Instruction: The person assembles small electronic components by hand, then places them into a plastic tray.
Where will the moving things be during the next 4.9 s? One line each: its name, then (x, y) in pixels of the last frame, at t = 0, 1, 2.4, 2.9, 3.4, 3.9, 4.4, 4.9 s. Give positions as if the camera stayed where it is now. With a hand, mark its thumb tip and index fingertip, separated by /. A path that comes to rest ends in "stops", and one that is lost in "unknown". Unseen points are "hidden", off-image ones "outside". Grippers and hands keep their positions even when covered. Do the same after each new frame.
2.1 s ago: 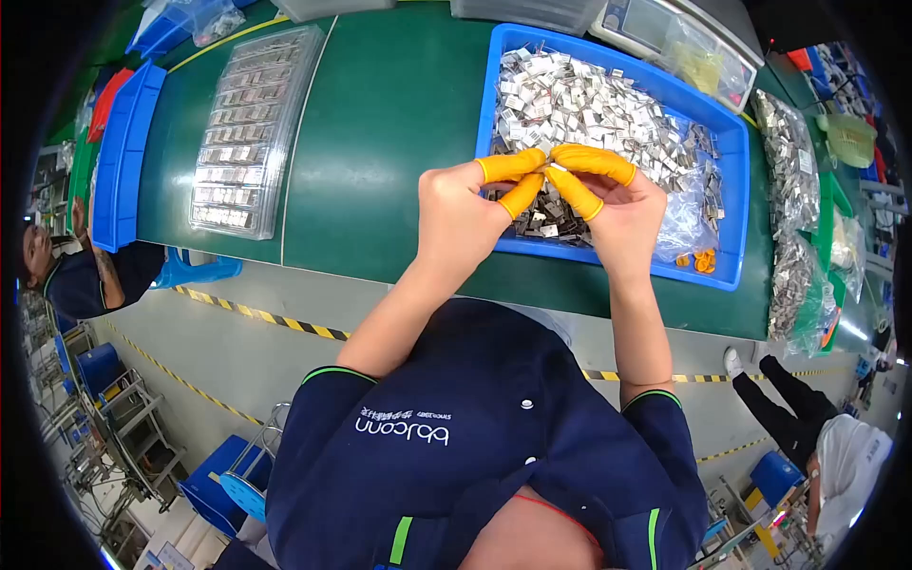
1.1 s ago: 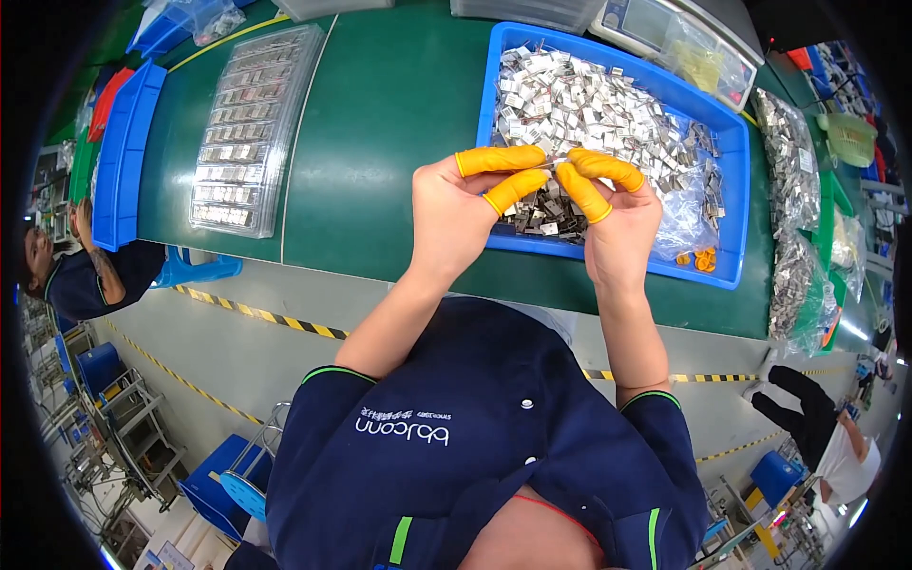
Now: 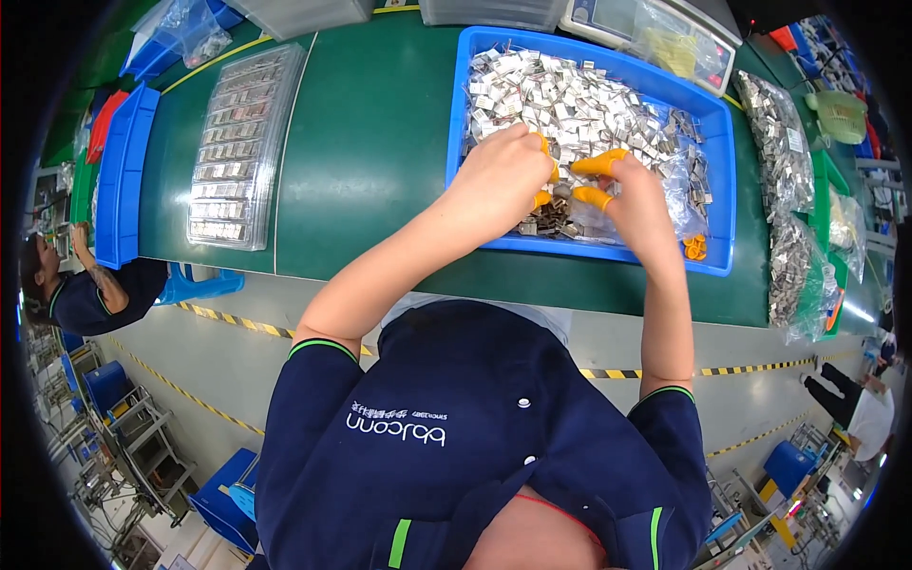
small dark metal insert: hidden hidden (539, 189) (575, 171) hidden hidden hidden hidden
small silver connector shell: hidden (553, 156) (558, 192) (584, 174) hidden hidden hidden hidden
small silver connector shell: hidden hidden hidden hidden hidden hidden (600, 156) (551, 159)
left hand: (528, 187)/(533, 173) (505, 148)/(498, 123) (535, 200)/(525, 163) (568, 184)/(562, 150) (525, 187)/(529, 161) (520, 178)/(524, 151) (511, 204)/(510, 189) (506, 174)/(502, 151)
right hand: (586, 194)/(589, 172) (563, 169)/(567, 140) (565, 195)/(563, 176) (588, 184)/(588, 163) (586, 190)/(584, 171) (602, 182)/(605, 169) (611, 172)/(613, 151) (565, 170)/(565, 154)

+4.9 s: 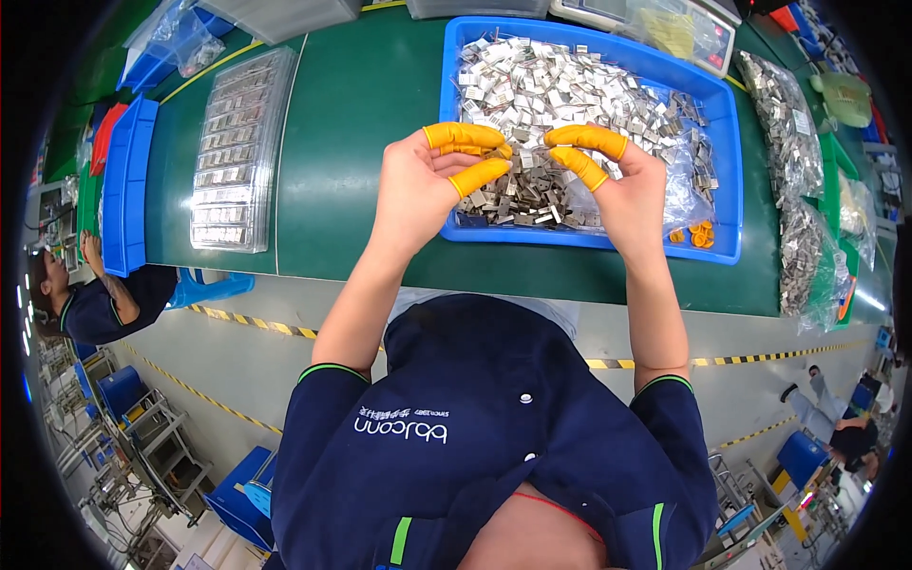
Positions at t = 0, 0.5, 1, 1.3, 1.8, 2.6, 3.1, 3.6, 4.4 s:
small dark metal insert: (506, 154) (518, 152) (510, 144) (513, 181) (559, 205) hidden hidden hidden hidden
small silver connector shell: (546, 148) (536, 143) (527, 149) (528, 190) (572, 208) hidden hidden hidden hidden
small dark metal insert: hidden hidden hidden hidden hidden hidden (510, 160) (505, 152) (527, 196)
small silver connector shell: hidden hidden hidden hidden hidden hidden (553, 144) (540, 134) (546, 204)
left hand: (500, 166)/(494, 142) (510, 168)/(509, 133) (501, 154)/(497, 126) (505, 190)/(490, 147) (554, 220)/(543, 178) (501, 180)/(489, 157) (494, 173)/(494, 148) (493, 166)/(488, 145) (519, 199)/(507, 142)
right hand: (561, 159)/(560, 142) (548, 158)/(549, 134) (543, 169)/(550, 141) (541, 199)/(548, 166) (568, 228)/(569, 191) (589, 176)/(592, 159) (558, 158)/(558, 136) (549, 147)/(554, 117) (567, 218)/(568, 195)

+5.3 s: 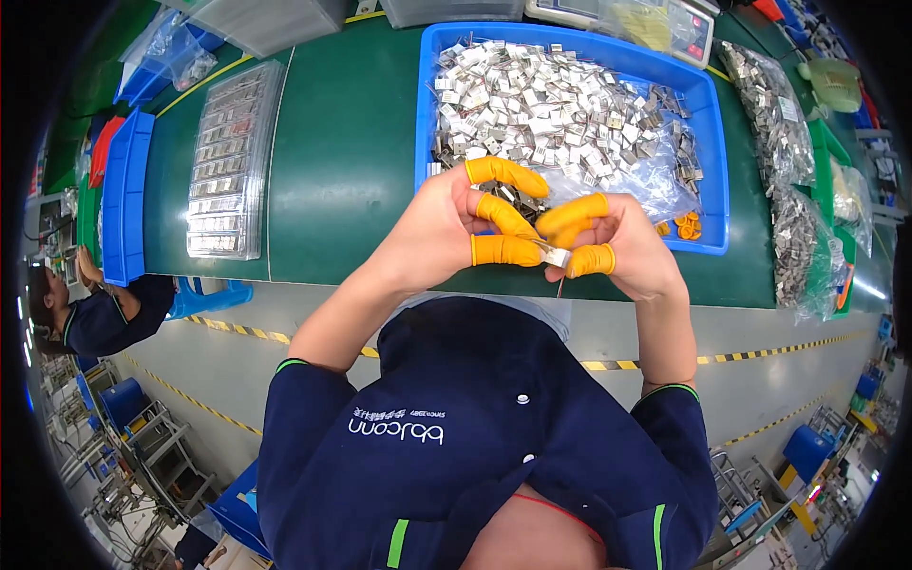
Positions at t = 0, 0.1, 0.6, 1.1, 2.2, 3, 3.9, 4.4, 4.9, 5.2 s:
small silver connector shell: (557, 256) (556, 255) (550, 238) hidden hidden hidden hidden hidden hidden hidden
small dark metal insert: hidden hidden hidden hidden (485, 137) (510, 165) (508, 220) (541, 179) hidden hidden
small silver connector shell: hidden hidden hidden hidden (530, 142) (519, 162) (522, 224) (550, 183) hidden hidden
left hand: (532, 255)/(536, 191) (533, 257)/(537, 190) (538, 237)/(534, 186) (513, 164)/(508, 139) (491, 150)/(479, 122) (497, 181)/(498, 156) (501, 229)/(506, 207) (528, 192)/(537, 176) (485, 157)/(484, 140) (478, 146)/(472, 133)
right hand: (562, 266)/(544, 235) (559, 264)/(538, 231) (552, 240)/(545, 218) (561, 161)/(563, 133) (540, 156)/(536, 130) (540, 175)/(534, 153) (537, 227)/(536, 202) (559, 191)/(560, 171) (537, 180)/(538, 158) (555, 152)/(559, 130)

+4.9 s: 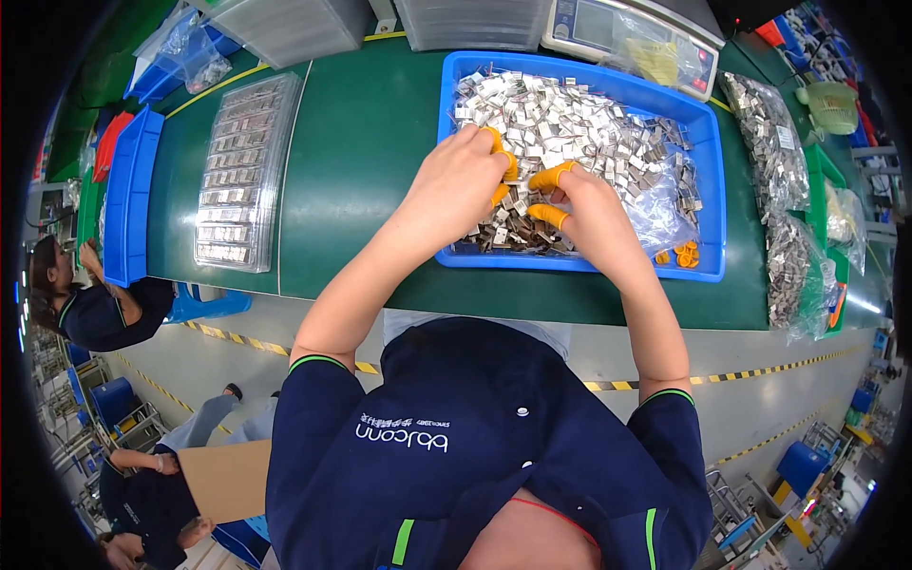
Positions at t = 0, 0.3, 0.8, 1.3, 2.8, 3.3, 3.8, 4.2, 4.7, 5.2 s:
small dark metal insert: hidden hidden (474, 175) (491, 187) (514, 254) (533, 232) hidden hidden hidden hidden
small silver connector shell: hidden hidden hidden (502, 183) (521, 262) (540, 235) hidden hidden hidden hidden
small dark metal insert: hidden hidden hidden hidden hidden hidden hidden hidden (497, 153) (509, 170)
left hand: (497, 186)/(497, 169) (492, 175)/(488, 162) (463, 179)/(461, 162) (476, 197)/(478, 172) (503, 255)/(495, 222) (525, 235)/(517, 207) (495, 184)/(493, 164) (501, 187)/(497, 172) (490, 162)/(490, 144) (497, 179)/(498, 157)
right hand: (545, 208)/(546, 188) (564, 183)/(569, 162) (575, 182)/(571, 166) (515, 188)/(510, 172) (523, 268)/(529, 248) (544, 239)/(543, 196) (552, 171)/(548, 149) (557, 183)/(558, 162) (551, 193)/(552, 167) (549, 185)/(549, 162)

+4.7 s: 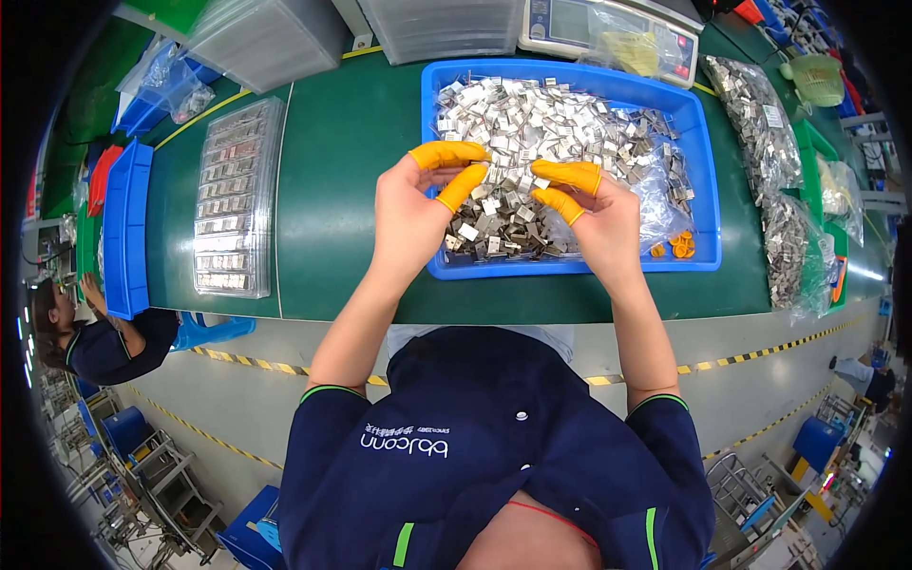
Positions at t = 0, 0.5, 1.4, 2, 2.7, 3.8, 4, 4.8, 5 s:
small dark metal insert: (484, 162) (498, 179) (509, 198) (515, 209) hidden hidden hidden hidden hidden
small silver connector shell: (540, 182) (533, 184) (525, 195) (530, 210) (576, 186) hidden hidden hidden hidden
small dark metal insert: hidden hidden hidden hidden hidden (501, 175) (503, 182) (498, 191) (508, 210)
small silver connector shell: hidden hidden hidden hidden hidden (527, 174) (523, 175) (507, 195) (517, 211)
left hand: (478, 172)/(476, 154) (486, 190)/(486, 166) (495, 211)/(485, 188) (502, 225)/(490, 200) (539, 198)/(537, 179) (491, 182)/(484, 168) (491, 191)/(493, 169) (484, 204)/(487, 184) (497, 215)/(496, 187)
right hand: (542, 198)/(541, 171) (538, 190)/(537, 168) (541, 201)/(535, 183) (535, 227)/(534, 205) (583, 199)/(586, 176) (542, 180)/(539, 165) (537, 186)/(533, 167) (537, 216)/(524, 196) (527, 228)/(527, 195)

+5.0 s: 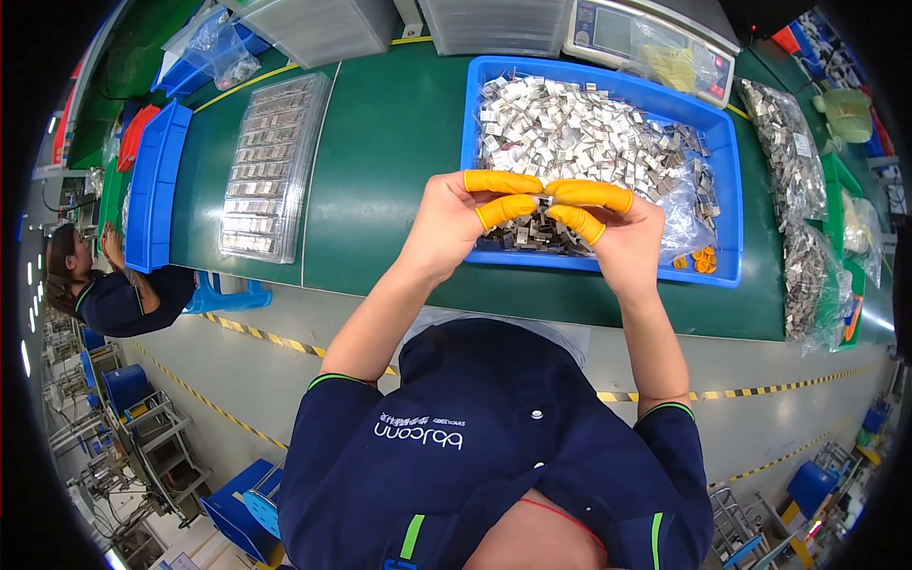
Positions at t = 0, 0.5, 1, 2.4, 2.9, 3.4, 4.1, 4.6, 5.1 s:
small silver connector shell: (547, 202) (617, 145) hidden hidden hidden hidden hidden hidden hidden
small dark metal insert: hidden hidden hidden (497, 157) (506, 183) (505, 175) (519, 185) (531, 223) hidden
small silver connector shell: hidden hidden hidden hidden hidden hidden (535, 186) (547, 231) hidden
left hand: (528, 204)/(529, 178) (566, 179)/(567, 159) (537, 210)/(538, 190) (493, 165)/(508, 155) (499, 187)/(505, 162) (493, 183)/(494, 157) (505, 197)/(501, 174) (517, 222)/(504, 191) (541, 180)/(541, 158)
right hand: (556, 220)/(558, 188) (623, 163)/(626, 146) (582, 214)/(584, 197) (593, 197)/(592, 183) (585, 195)/(581, 174) (576, 195)/(585, 169) (549, 192)/(544, 175) (554, 228)/(548, 198) (637, 172)/(638, 151)

